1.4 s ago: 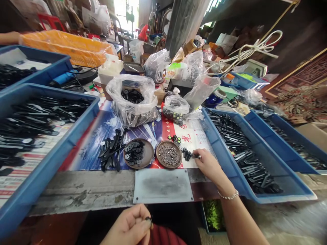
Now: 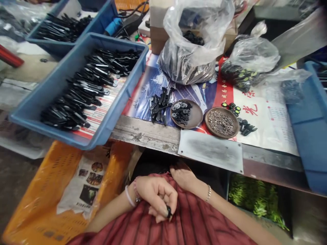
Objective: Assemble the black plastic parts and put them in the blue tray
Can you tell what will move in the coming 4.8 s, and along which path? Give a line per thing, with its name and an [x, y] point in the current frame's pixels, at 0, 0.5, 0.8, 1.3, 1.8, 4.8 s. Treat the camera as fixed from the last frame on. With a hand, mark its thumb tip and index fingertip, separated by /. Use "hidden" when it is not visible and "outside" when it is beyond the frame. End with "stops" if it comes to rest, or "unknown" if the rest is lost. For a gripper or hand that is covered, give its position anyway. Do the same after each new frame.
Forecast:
black plastic compass assembly: [169, 211] [162, 231] [160, 230] [162, 185] [190, 165] hidden
small black plastic handle piece: hidden hidden hidden [191, 176] [215, 160] hidden
left hand: [167, 215]/[168, 216] [158, 241]/[164, 233] [158, 242]/[162, 231] [163, 187]/[162, 186] [196, 164]/[188, 168] unknown
right hand: [172, 172]/[170, 170] [176, 175]/[171, 172] [164, 172]/[161, 171] [189, 177]/[187, 177] [209, 161]/[208, 161] unknown

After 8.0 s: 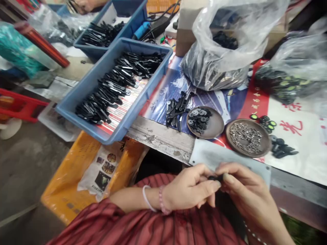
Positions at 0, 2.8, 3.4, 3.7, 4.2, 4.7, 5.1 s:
black plastic compass assembly: [216, 179] [208, 154] [205, 156] [208, 155] [207, 158] [215, 166] [213, 164]
left hand: [223, 183]/[216, 183] [215, 158]/[209, 157] [206, 160]/[205, 158] [205, 160]/[206, 157] [203, 164]/[211, 159] [206, 171]/[216, 168] [205, 169]/[215, 165]
right hand: [224, 177]/[219, 175] [226, 161]/[225, 164] [216, 161]/[214, 151] [213, 162]/[213, 154] [210, 162]/[209, 156] [225, 161]/[218, 172] [219, 161]/[212, 174]

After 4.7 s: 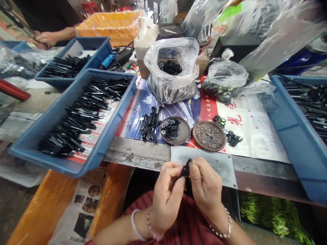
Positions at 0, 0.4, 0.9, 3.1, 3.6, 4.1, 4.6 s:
black plastic compass assembly: [185, 171] [184, 170] [180, 164] [177, 167] [180, 170] [187, 173] [180, 171]
left hand: [180, 178]/[186, 173] [179, 176]/[185, 170] [177, 173]/[182, 165] [174, 171]/[175, 166] [178, 175]/[180, 170] [181, 180]/[187, 178] [177, 176]/[181, 173]
right hand: [191, 164]/[189, 175] [186, 166]/[186, 178] [181, 168]/[182, 162] unknown

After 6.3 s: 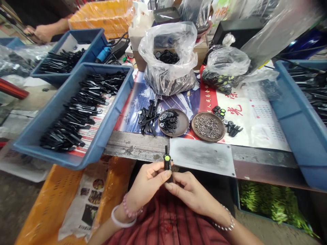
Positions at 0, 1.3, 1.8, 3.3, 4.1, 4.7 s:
black plastic compass assembly: [168, 161] [173, 163] [174, 164] [167, 157] [165, 167] [166, 165]
round black cap with green dot: [168, 158] [175, 165] hidden [167, 153] [165, 165] [166, 162]
left hand: [172, 170]/[176, 166] [170, 171]/[180, 165] [167, 175]/[176, 158] [172, 168]/[175, 159] [167, 179]/[173, 175] [166, 176]/[173, 175]
right hand: [165, 184]/[179, 192] [170, 166]/[176, 170] [168, 166]/[173, 175] [166, 181]/[178, 192] [172, 193]/[184, 202] [165, 189]/[178, 200]

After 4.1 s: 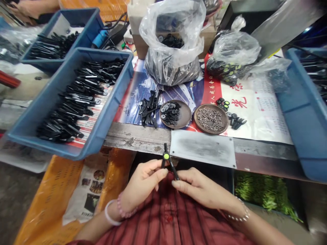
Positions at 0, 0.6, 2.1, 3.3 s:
black plastic compass assembly: [167, 159] [168, 156] [160, 155] [161, 168]
left hand: [169, 170]/[174, 166] [168, 167]/[174, 166] [157, 174]/[167, 162] [158, 172]/[163, 159]
right hand: [173, 182]/[185, 191] [166, 179]/[179, 189] [165, 180]/[174, 193] [165, 160]/[167, 162]

